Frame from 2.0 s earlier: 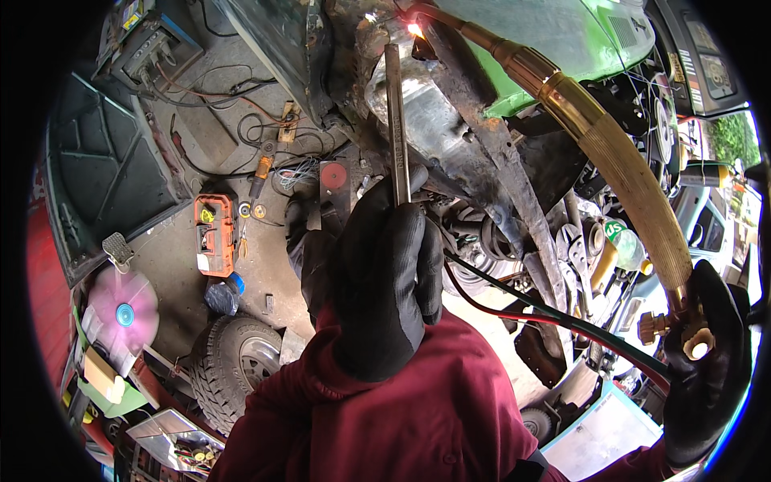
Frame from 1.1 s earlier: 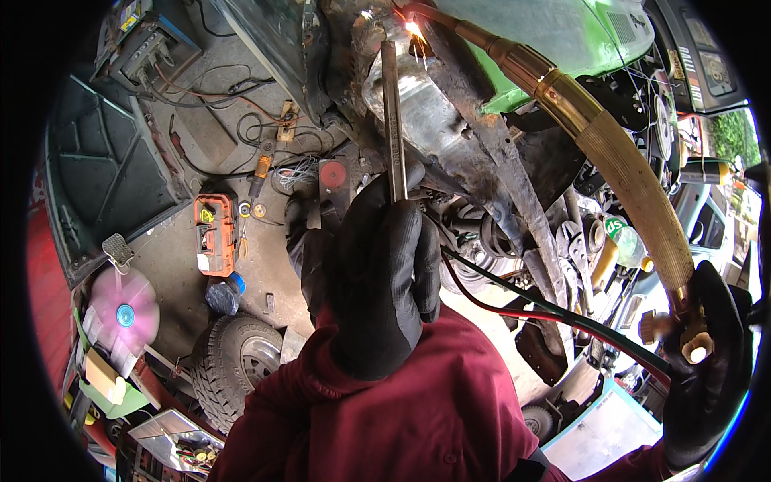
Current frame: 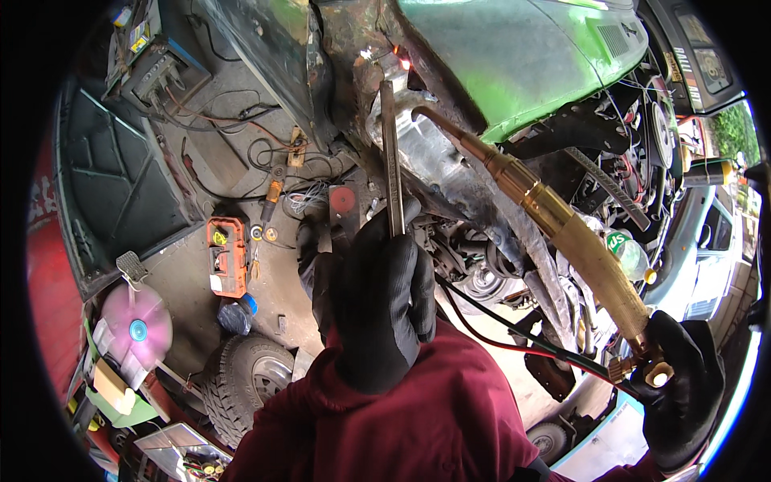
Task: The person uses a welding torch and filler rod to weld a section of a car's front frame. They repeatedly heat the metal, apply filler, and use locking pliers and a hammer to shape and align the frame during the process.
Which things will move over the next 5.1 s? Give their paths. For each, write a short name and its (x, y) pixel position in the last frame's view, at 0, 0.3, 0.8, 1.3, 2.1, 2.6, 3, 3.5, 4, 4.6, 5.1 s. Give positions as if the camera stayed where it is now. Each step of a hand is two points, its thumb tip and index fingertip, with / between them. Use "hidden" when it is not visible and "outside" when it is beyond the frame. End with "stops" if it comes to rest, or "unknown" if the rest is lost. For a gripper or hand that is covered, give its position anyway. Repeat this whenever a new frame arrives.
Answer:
brass welding torch: (560, 223) (556, 232) (553, 232) (534, 230) (483, 248) (435, 284) (429, 315) (431, 329) (419, 341) (523, 401) (552, 348)
steel chisel: (392, 164) (390, 164) (386, 165) (383, 165) (359, 163) (343, 155) (338, 160) (350, 162) (359, 167) (335, 159) (345, 151)
left hand: (394, 237)/(416, 201) (396, 240)/(413, 205) (391, 242)/(407, 207) (383, 248)/(404, 212) (331, 248)/(359, 216) (298, 220)/(336, 209) (304, 217)/(342, 202) (324, 229)/(360, 202) (336, 245)/(364, 221) (310, 214)/(327, 234) (308, 202)/(346, 185)
right hand: (625, 385)/(660, 319) (619, 388)/(653, 324) (614, 382)/(645, 319) (594, 370)/(618, 319) (527, 405)/(554, 360) (443, 423)/(470, 393) (419, 430)/(447, 405) (398, 450)/(418, 426) (359, 452)/(389, 443) outside/(489, 465) (509, 417)/(526, 400)

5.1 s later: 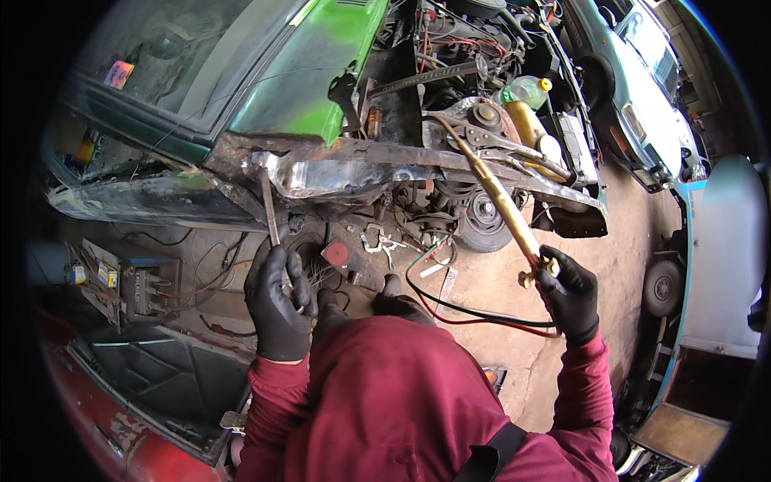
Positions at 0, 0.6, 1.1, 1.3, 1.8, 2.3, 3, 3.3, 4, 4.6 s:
brass welding torch: (501, 199) (439, 104) (512, 73) (497, 96) (487, 101) (497, 102) (485, 105) stops
steel chisel: (270, 214) (269, 211) (267, 209) (265, 210) (267, 213) (270, 213) (265, 211) (266, 211) (298, 204) (299, 205)
left hand: (273, 250)/(287, 229) (268, 243)/(282, 228) (265, 248)/(278, 231) (263, 251)/(275, 233) (265, 249)/(278, 231) (270, 249)/(286, 227) (274, 241)/(294, 222) (276, 241)/(298, 230) (308, 251)/(313, 222) (307, 252)/(313, 223)
right hand: (539, 273)/(541, 251) (460, 151)/(463, 135) (527, 127)/(526, 118) (514, 137)/(517, 133) (508, 140)/(519, 123) (497, 141)/(512, 123) (341, 196)/(339, 173) (347, 165)/(354, 152) (353, 154)/(360, 136) (361, 181)/(362, 157)

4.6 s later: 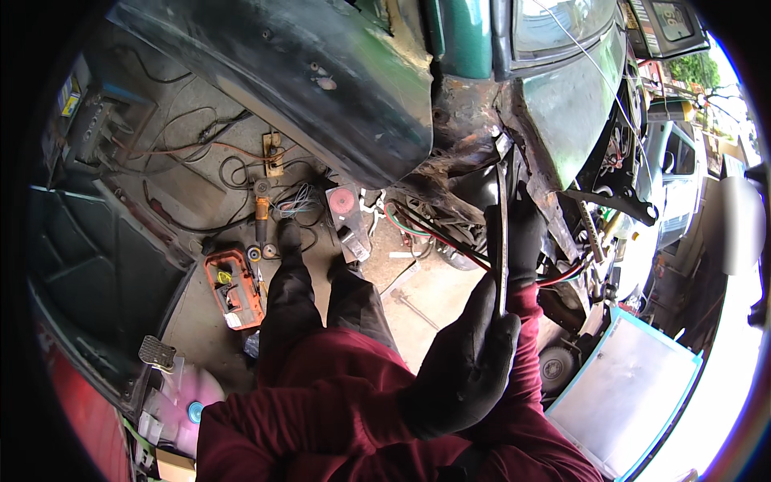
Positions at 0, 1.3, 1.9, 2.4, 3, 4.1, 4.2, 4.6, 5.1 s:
steel chisel: (502, 243) (496, 242) (497, 240) (500, 242) (515, 240) (424, 209) (416, 199) (437, 192) (439, 184)
locking pliers: hidden (439, 264) (428, 275) (431, 260) (467, 243) (453, 239) (455, 233) stops
left hand: (511, 323)/(501, 271) (512, 320)/(498, 273) (516, 319)/(504, 282) (521, 316)/(510, 284) (541, 322)/(511, 263) (384, 325)/(388, 259) (370, 304)/(373, 242) (388, 275)/(406, 211) (379, 267)/(412, 203)
right hand: (494, 206)/(510, 185) (442, 294)/(428, 268) (458, 296)/(427, 264) (466, 294)/(414, 270) (509, 250)/(451, 222) (475, 214)/(428, 210) (474, 218)/(425, 212) (477, 222)/(431, 255) (469, 224)/(427, 251)

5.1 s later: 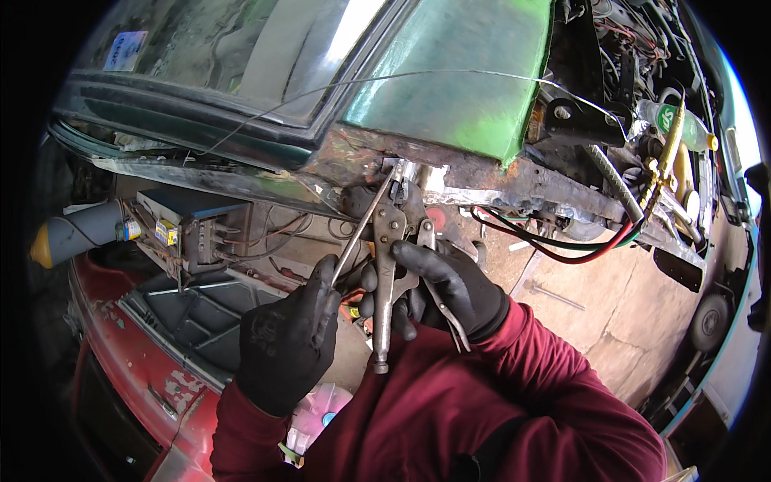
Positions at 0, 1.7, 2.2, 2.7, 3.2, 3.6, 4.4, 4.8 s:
steel chisel: (360, 229) (336, 253) (373, 225) (365, 217) (364, 213) stops
pointed body hammer: (608, 175) (582, 144) (614, 131) (677, 167) (483, 196) (433, 196) (453, 189) (461, 190)
left hand: (327, 302)/(331, 258) (334, 314)/(342, 294) (347, 285)/(362, 269) (341, 270)/(358, 255) (339, 266)/(356, 258) (336, 264)/(354, 254) stops
right hand: (410, 244)/(370, 282) (588, 156)/(593, 125) (621, 154)/(629, 147) (659, 233)/(657, 219) (517, 275)/(520, 227) (489, 270)/(471, 215) (497, 266)/(488, 209) (497, 270)/(492, 214)

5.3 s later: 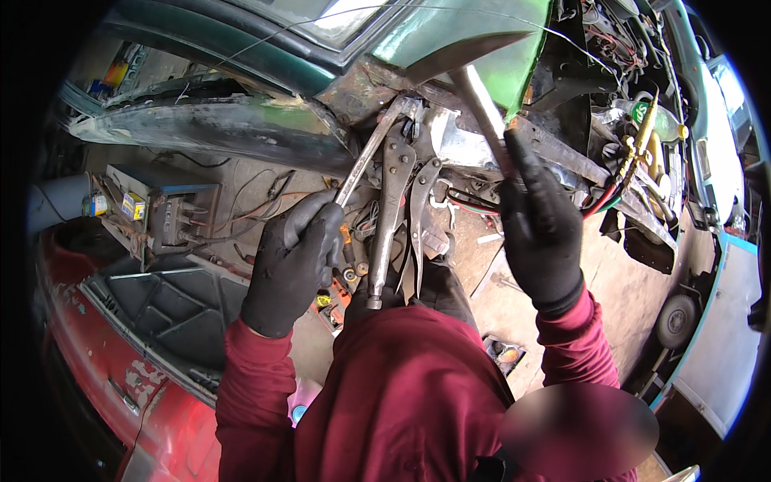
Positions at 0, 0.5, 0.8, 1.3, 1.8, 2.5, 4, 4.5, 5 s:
steel chisel: (365, 157) (340, 150) (340, 144) (324, 154) (360, 158) (371, 158) (374, 156) (338, 202) (343, 205)
pointed body hammer: (482, 108) (522, 144) (513, 157) (515, 169) (515, 168) (495, 159) (471, 119) (468, 119) (462, 113)
left hand: (332, 208)/(350, 198) (303, 203)/(313, 175) (295, 191)/(308, 164) (279, 198)/(289, 178) (322, 208)/(328, 190) (337, 213)/(344, 193) (341, 205)/(351, 186) (308, 262)/(314, 242) (313, 268)/(318, 244)
right hand: (505, 200)/(509, 135) (537, 224)/(547, 176) (532, 231)/(541, 184) (528, 238)/(536, 196) (525, 238)/(537, 194) (508, 235)/(515, 185) (496, 203)/(489, 146) (499, 203)/(494, 145) (497, 199)/(493, 137)

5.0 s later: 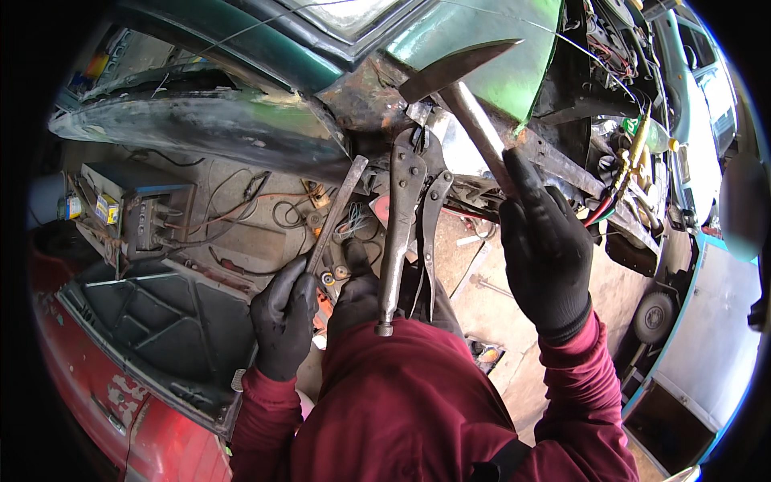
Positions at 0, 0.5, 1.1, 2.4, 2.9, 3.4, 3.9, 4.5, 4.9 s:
steel chisel: (335, 214) (348, 192) (331, 192) (490, 299) (471, 269) (487, 179) (486, 164) (485, 148) (485, 148)
pointed body hammer: (475, 123) (473, 141) (494, 196) (584, 96) (554, 74) (573, 117) stops
left hand: (303, 282)/(308, 256) (315, 259)/(323, 235) (300, 255)/(308, 234) (464, 344)/(460, 315) (463, 318)/(450, 279) (485, 201)/(473, 160) (492, 141)/(487, 128) (433, 295)/(434, 269) (393, 309)/(394, 287)
right hand: (506, 215)/(510, 152) (496, 224)/(505, 167) (507, 262)/(528, 217) (600, 136)/(588, 108) (573, 88)/(565, 62) (637, 212)/(664, 187) (622, 235)/(649, 211) (624, 205)/(645, 188) (600, 192)/(612, 173)

